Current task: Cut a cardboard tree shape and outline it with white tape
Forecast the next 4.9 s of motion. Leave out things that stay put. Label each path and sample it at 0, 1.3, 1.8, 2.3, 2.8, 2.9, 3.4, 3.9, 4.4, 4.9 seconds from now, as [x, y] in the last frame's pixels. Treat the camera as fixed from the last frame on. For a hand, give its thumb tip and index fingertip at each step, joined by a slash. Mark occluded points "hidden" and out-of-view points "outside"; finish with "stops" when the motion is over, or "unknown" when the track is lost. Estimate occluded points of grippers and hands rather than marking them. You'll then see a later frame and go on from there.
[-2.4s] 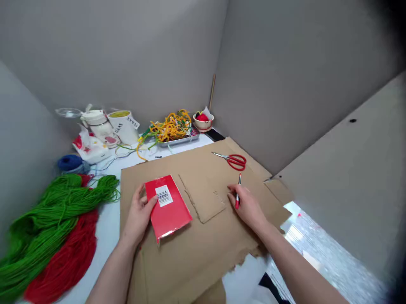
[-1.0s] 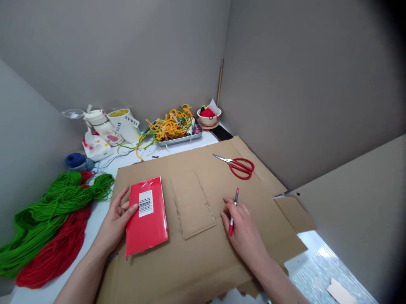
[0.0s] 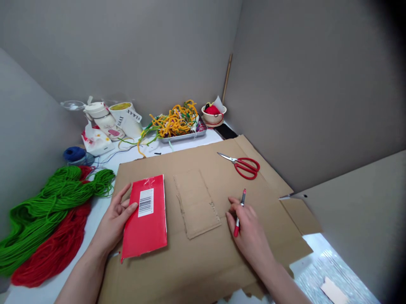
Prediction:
cardboard piece with a red barcode side and a brown side: [145, 216] [147, 216] [164, 230] [159, 232] [147, 227] [147, 227] [149, 216] [156, 201] [146, 233] [158, 237]
red pen: [240, 213] [240, 213] [219, 221] [214, 223] [214, 223] [216, 223] [217, 224] [219, 223] [222, 224] [215, 221]
left hand: [139, 203]/[131, 185] [141, 204]/[134, 184] [161, 211]/[153, 189] [158, 212]/[153, 197] [145, 209]/[141, 194] [145, 209]/[141, 194] [148, 201]/[144, 187] [155, 189]/[151, 176] [146, 212]/[145, 195] [158, 216]/[155, 199]
right hand: [229, 215]/[228, 215] [230, 215]/[229, 217] [210, 229]/[207, 221] [205, 233]/[203, 223] [205, 233]/[204, 224] [206, 233]/[204, 223] [208, 233]/[205, 224] [210, 232]/[207, 222] [213, 234]/[209, 223] [206, 232]/[202, 220]

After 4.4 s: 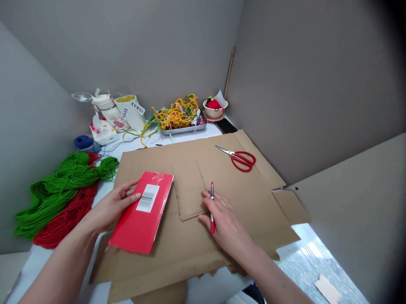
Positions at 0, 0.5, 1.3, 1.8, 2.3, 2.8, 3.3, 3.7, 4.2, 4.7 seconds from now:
cardboard piece with a red barcode side and a brown side: [144, 211] [154, 215] [161, 211] [163, 209] [154, 200] [164, 205] [166, 205] [164, 202] stops
red pen: [213, 208] [206, 205] [202, 201] stops
left hand: [144, 193]/[145, 180] [154, 196]/[154, 184] [160, 192]/[160, 181] [162, 192]/[162, 181] [154, 185]/[151, 174] [163, 190]/[160, 178] [164, 190]/[163, 177] [162, 187]/[163, 174] stops
right hand: [203, 216]/[200, 206] [197, 214]/[194, 204] [195, 214]/[193, 202] stops

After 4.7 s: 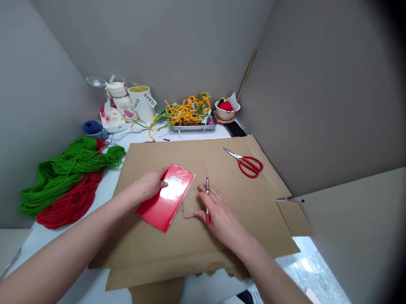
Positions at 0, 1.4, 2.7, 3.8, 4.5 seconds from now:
red pen: [207, 201] [198, 200] [217, 199] [206, 188] [206, 184]
left hand: [167, 181]/[171, 167] [182, 190]/[188, 178] unknown
right hand: [197, 212]/[197, 200] [186, 213]/[187, 201] [210, 196]/[205, 189] [200, 185]/[199, 187] [200, 181]/[198, 183]

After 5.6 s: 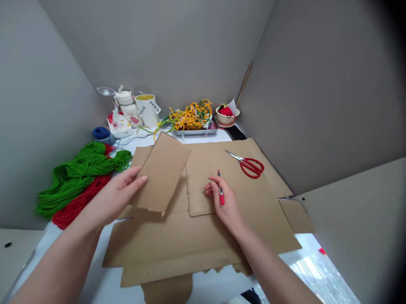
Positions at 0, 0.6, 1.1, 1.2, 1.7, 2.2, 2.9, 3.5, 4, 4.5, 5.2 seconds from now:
cardboard piece with a red barcode side and a brown side: [160, 173] [174, 184] [173, 190] [177, 191] [179, 192] [180, 192] [181, 192] [181, 192] [180, 192] [181, 192] hidden
red pen: [220, 187] [217, 205] [215, 205] [216, 205] [215, 203] [210, 203] stops
left hand: [153, 179]/[157, 172] [167, 179]/[165, 177] [164, 187]/[160, 181] [165, 190]/[161, 181] [185, 198]/[192, 183] stops
right hand: [213, 184]/[208, 181] [209, 210]/[206, 203] [208, 209]/[206, 202] [209, 210]/[206, 202] [207, 209]/[204, 199] [204, 208]/[200, 200] stops

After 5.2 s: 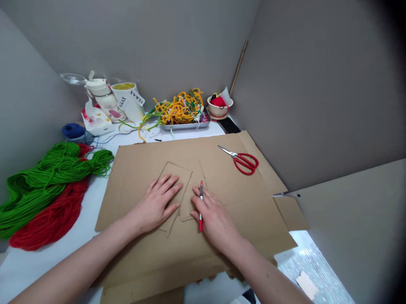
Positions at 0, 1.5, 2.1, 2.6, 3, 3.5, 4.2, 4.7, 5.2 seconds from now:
cardboard piece with a red barcode side and a brown side: hidden [169, 196] [168, 196] [168, 197] [168, 195] [171, 186] stops
red pen: [201, 206] [201, 206] [207, 202] [212, 178] [199, 201] stops
right hand: [194, 212]/[191, 203] [194, 212]/[191, 204] [198, 206]/[193, 190] [202, 177]/[198, 179] [194, 201]/[188, 193] stops

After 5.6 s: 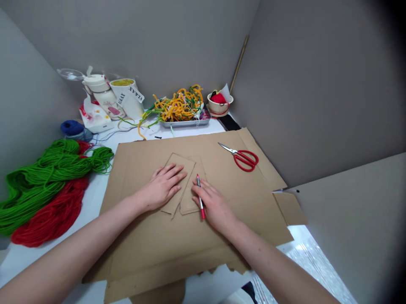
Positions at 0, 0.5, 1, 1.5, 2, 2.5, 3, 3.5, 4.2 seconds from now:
red pen: [200, 198] [201, 197] [201, 197] [207, 193] [206, 181] [205, 185] stops
right hand: [195, 198]/[191, 191] [195, 198]/[190, 191] [195, 199]/[190, 191] [200, 195]/[194, 184] [201, 176]/[197, 178] [199, 181]/[196, 180] stops

